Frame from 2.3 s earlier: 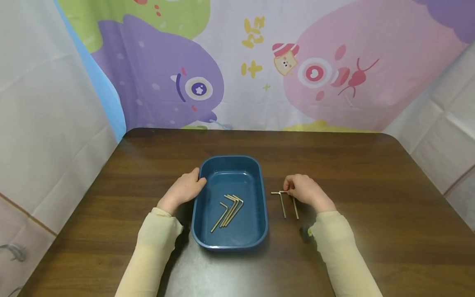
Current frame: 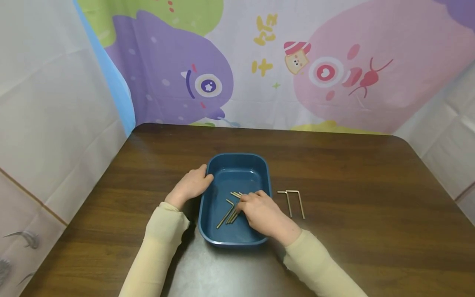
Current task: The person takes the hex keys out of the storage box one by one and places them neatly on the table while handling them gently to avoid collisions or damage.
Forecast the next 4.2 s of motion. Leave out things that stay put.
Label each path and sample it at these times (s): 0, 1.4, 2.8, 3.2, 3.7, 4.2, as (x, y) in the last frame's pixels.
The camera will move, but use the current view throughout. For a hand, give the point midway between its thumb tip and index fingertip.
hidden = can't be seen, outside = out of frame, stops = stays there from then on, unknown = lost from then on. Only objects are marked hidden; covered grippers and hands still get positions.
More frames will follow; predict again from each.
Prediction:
right hand: (240, 208) (244, 220) (247, 204) stops

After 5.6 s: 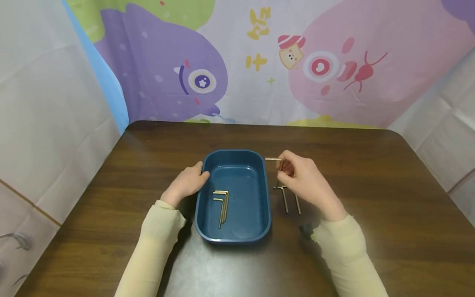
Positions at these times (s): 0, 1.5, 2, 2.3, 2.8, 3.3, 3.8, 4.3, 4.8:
long gold L-shaped hex key: (282, 167) (296, 174) (300, 181) (301, 184) (303, 189) (306, 192) (307, 193) stops
right hand: (275, 170) (291, 167) (292, 171) (293, 174) (295, 179) (297, 182) (299, 182) (302, 184) (302, 185)

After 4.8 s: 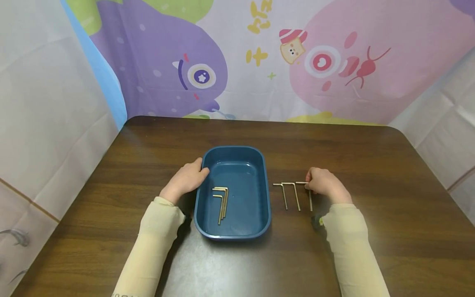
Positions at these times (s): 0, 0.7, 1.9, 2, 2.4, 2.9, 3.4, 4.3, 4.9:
right hand: (302, 183) (302, 183) (301, 183) (301, 183) (302, 182) (301, 182) (301, 181) (298, 173) (270, 163)

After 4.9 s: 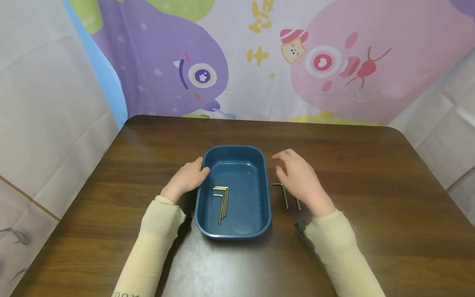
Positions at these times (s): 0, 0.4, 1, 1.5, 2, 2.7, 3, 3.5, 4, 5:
long gold L-shaped hex key: (227, 199) (227, 199) (227, 199) (228, 198) (232, 195) (239, 198) (236, 199) (237, 204) (238, 209) (242, 185)
right hand: (271, 163) (238, 181) (224, 210) (226, 213) (228, 211) (242, 209) (241, 203) (243, 202) (244, 201) (249, 189)

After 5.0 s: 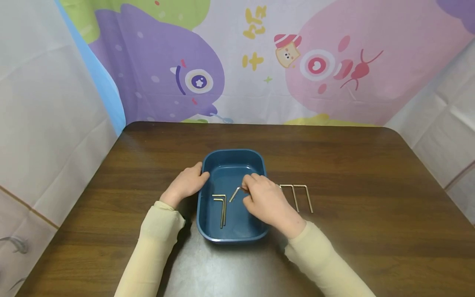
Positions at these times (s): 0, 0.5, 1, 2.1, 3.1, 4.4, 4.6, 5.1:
long gold L-shaped hex key: (240, 188) (266, 168) (279, 163) (309, 170) (316, 182) (323, 192) stops
right hand: (246, 191) (263, 175) (275, 168) (302, 163) (307, 171) (313, 180) stops

